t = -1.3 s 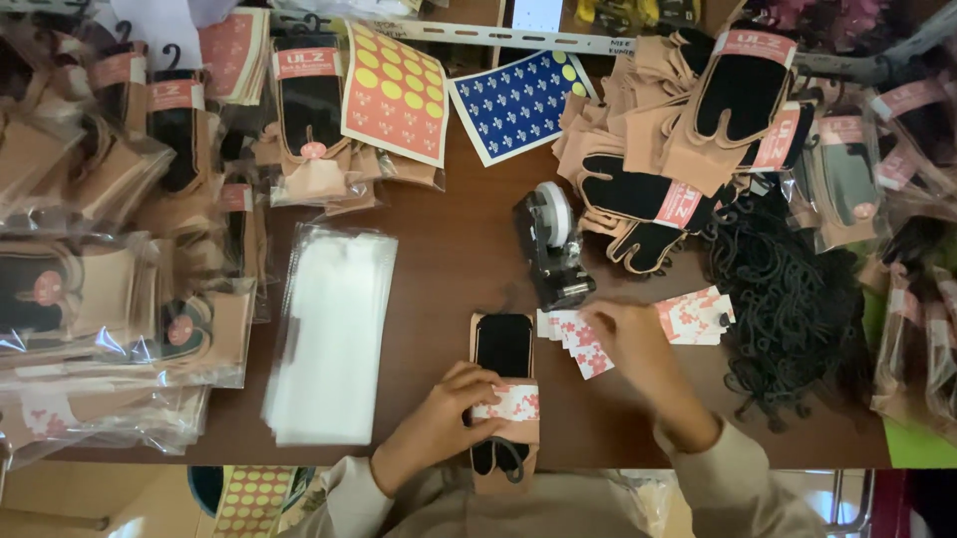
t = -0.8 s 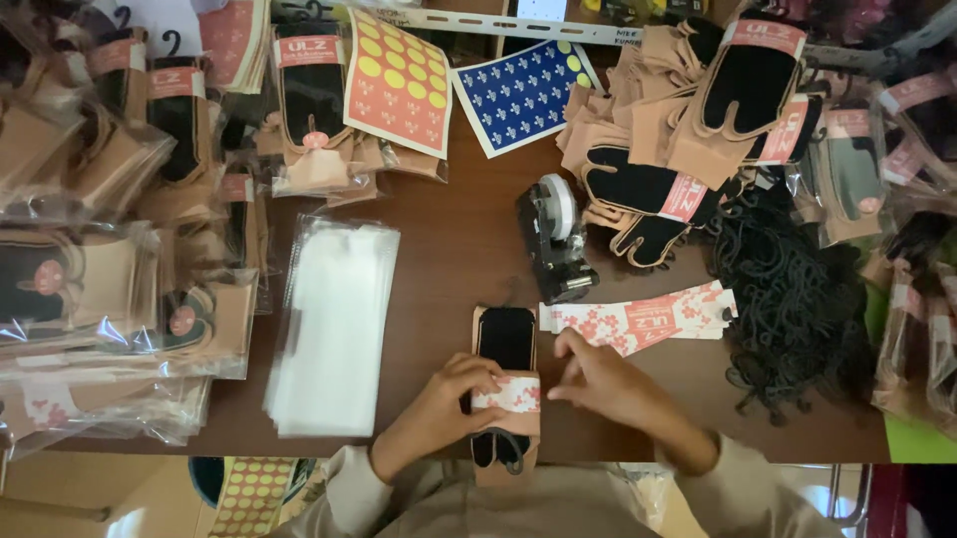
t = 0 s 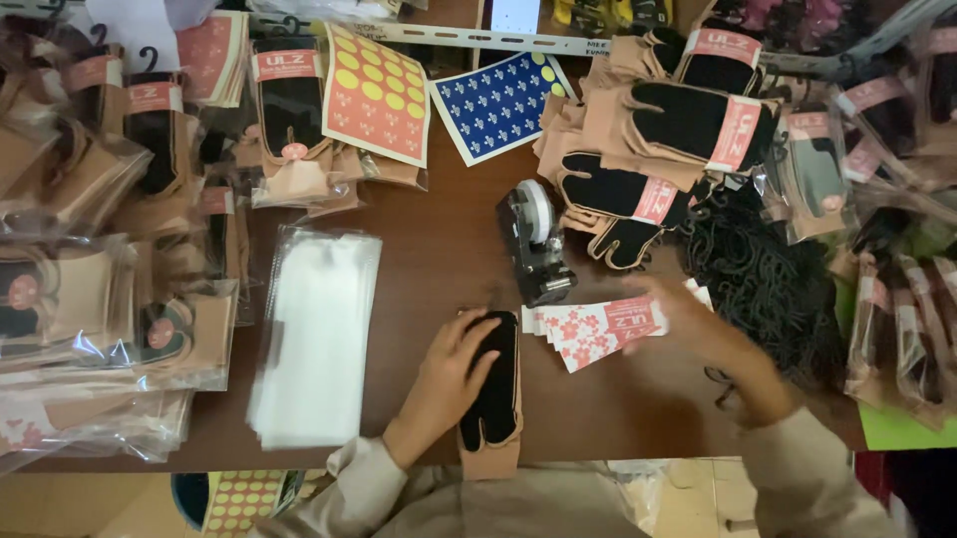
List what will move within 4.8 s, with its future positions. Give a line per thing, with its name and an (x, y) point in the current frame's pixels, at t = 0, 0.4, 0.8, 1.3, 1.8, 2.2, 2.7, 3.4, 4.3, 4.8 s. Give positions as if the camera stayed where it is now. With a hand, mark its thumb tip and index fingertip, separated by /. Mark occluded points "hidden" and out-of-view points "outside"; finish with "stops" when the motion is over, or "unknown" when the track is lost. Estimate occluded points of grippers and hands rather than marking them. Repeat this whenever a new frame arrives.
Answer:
black and beige toe socks: (492, 392) (492, 392) (492, 392) (492, 392) (492, 392) (492, 392) (463, 400) (472, 420) (466, 423) (464, 422)
pink floral paper label band: (625, 323) (628, 317) (633, 321) (634, 322) (517, 392) (461, 339) (464, 351) (472, 373) (477, 391) (476, 391)
left hand: (494, 350)/(497, 316) (506, 372)/(490, 314) (503, 374)/(488, 316) (505, 374)/(488, 317) (501, 469)/(501, 378) (418, 340)/(401, 317) (445, 353)/(431, 338) (441, 387)/(457, 381) (469, 408)/(465, 395) (469, 407)/(465, 396)
right hand: (623, 357)/(627, 280) (626, 318)/(617, 281) (621, 341)/(616, 304) (632, 322)/(628, 310) (518, 390)/(533, 379) (509, 340)/(515, 315) (489, 354)/(495, 344) (504, 380)/(491, 378) (560, 304)/(562, 302) (490, 395)/(522, 369)

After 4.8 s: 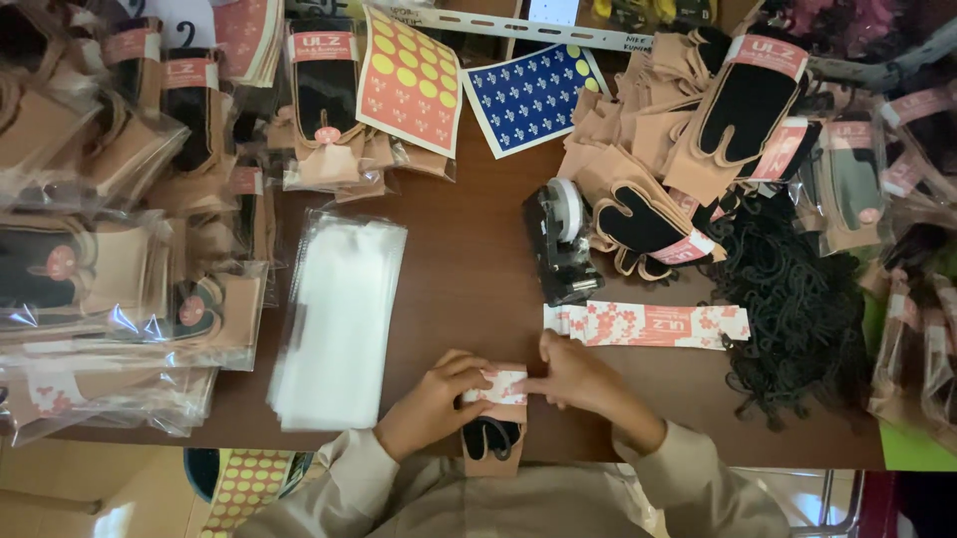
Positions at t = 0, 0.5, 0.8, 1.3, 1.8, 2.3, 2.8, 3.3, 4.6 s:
black and beige toe socks with pink band: (652, 227) (652, 227) (652, 227) (631, 237) (711, 173) (772, 155) (772, 155) (772, 155) hidden
black and beige toe socks: (493, 418) (580, 372) (752, 98) (752, 98) (752, 98) (752, 98) (752, 98) (752, 98) hidden
pink floral paper label band: (499, 387) (585, 333) (768, 75) (768, 75) (768, 75) hidden hidden hidden hidden
bunch of socks in clear plastic bags: hidden hidden (5, 93) (5, 93) (5, 93) (5, 93) outside (30, 23) outside
left hand: (492, 403)/(489, 392) (419, 347)/(433, 329) (405, 362)/(411, 331) (415, 343)/(416, 313) (436, 339)/(435, 300) (125, 230)/(155, 175) outside outside outside
right hand: (513, 392)/(546, 368) (624, 336)/(611, 302) (829, 121)/(888, 83) (662, 263)/(681, 215) (825, 129)/(838, 74) (827, 155)/(847, 116) (629, 46)/outside outside outside

